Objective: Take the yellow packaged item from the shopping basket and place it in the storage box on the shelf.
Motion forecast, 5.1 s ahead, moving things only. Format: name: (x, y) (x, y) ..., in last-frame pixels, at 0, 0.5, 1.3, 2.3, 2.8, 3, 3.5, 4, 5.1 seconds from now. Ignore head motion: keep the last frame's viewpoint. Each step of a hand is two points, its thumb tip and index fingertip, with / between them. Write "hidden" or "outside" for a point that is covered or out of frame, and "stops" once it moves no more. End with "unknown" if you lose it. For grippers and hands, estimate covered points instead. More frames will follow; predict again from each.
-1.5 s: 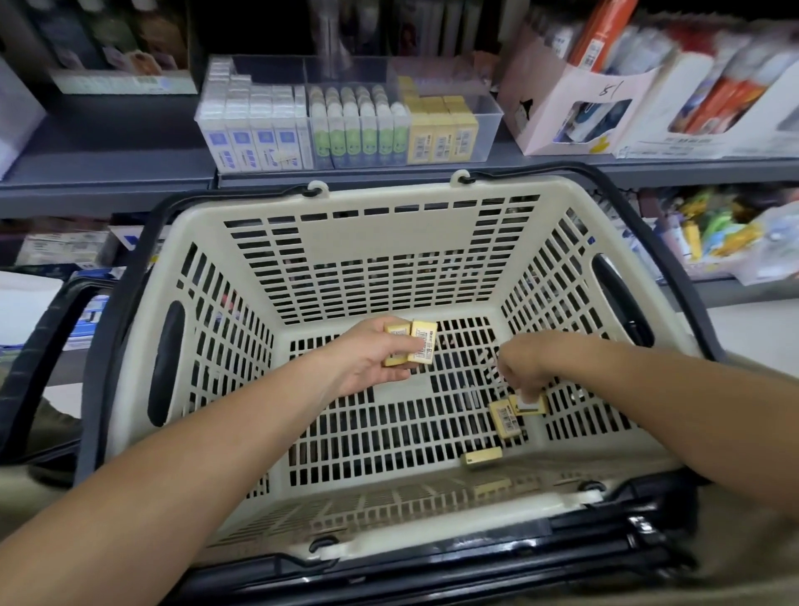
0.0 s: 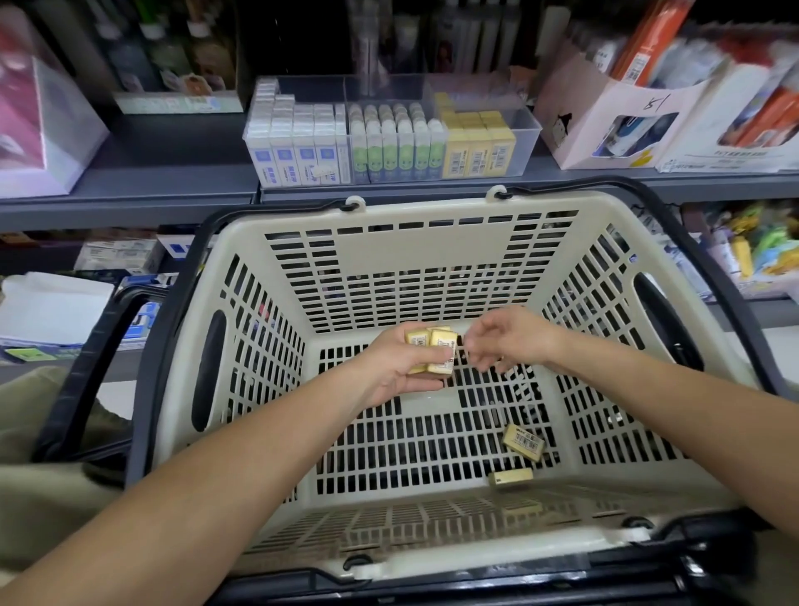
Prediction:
small yellow packaged eraser: (512, 476) (512, 476) (512, 476) (460, 366) (480, 171) (484, 116) (476, 79) (441, 80) hidden
small yellow packaged eraser: (523, 441) (522, 448) (443, 362) (431, 311) (449, 87) (446, 75) (439, 71) (401, 15) outside
small yellow packaged eraser: (442, 351) (444, 360) hidden hidden hidden hidden hidden hidden (425, 26)
small yellow packaged eraser: (417, 344) (421, 349) (420, 347) (405, 300) (398, 124) (401, 112) (402, 116) (361, 66) (387, 50)
left hand: (454, 357)/(445, 332) (455, 368)/(445, 338) (455, 371)/(447, 342) (443, 321)/(435, 290) (446, 139)/(434, 97) (444, 130)/(435, 89) (441, 134)/(432, 91) (399, 82)/(386, 33) (420, 39)/(414, 38)
right hand: (469, 358)/(469, 359) (506, 440)/(508, 423) (458, 359)/(458, 350) (462, 364)/(448, 350) (490, 171)/(475, 145) (494, 137)/(489, 109) (481, 103)/(483, 78) (452, 71)/(446, 61) (464, 17)/(465, 11)

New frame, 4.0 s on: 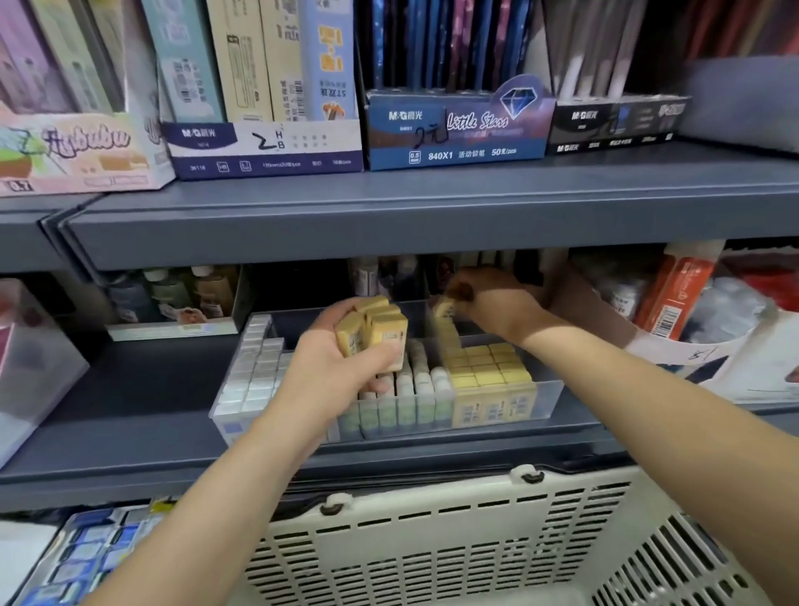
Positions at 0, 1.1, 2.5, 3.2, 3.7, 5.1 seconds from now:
small yellow packaged eraser: (387, 337) (460, 294) hidden hidden hidden hidden
small yellow packaged eraser: hidden (419, 306) (464, 290) hidden hidden hidden
small yellow packaged eraser: hidden hidden (409, 303) (425, 311) (472, 296) hidden
small yellow packaged eraser: (351, 334) (382, 307) (381, 305) (394, 309) (403, 311) (465, 314)
left hand: (395, 346)/(379, 300) (417, 297)/(410, 294) (411, 296)/(403, 294) (423, 314)/(417, 303) (418, 302)/(417, 303) (441, 383)/(412, 340)
right hand: (454, 295)/(448, 284) (463, 275)/(464, 269) (469, 277)/(464, 270) (452, 291)/(447, 296) (480, 276)/(469, 272) (472, 294)/(468, 297)

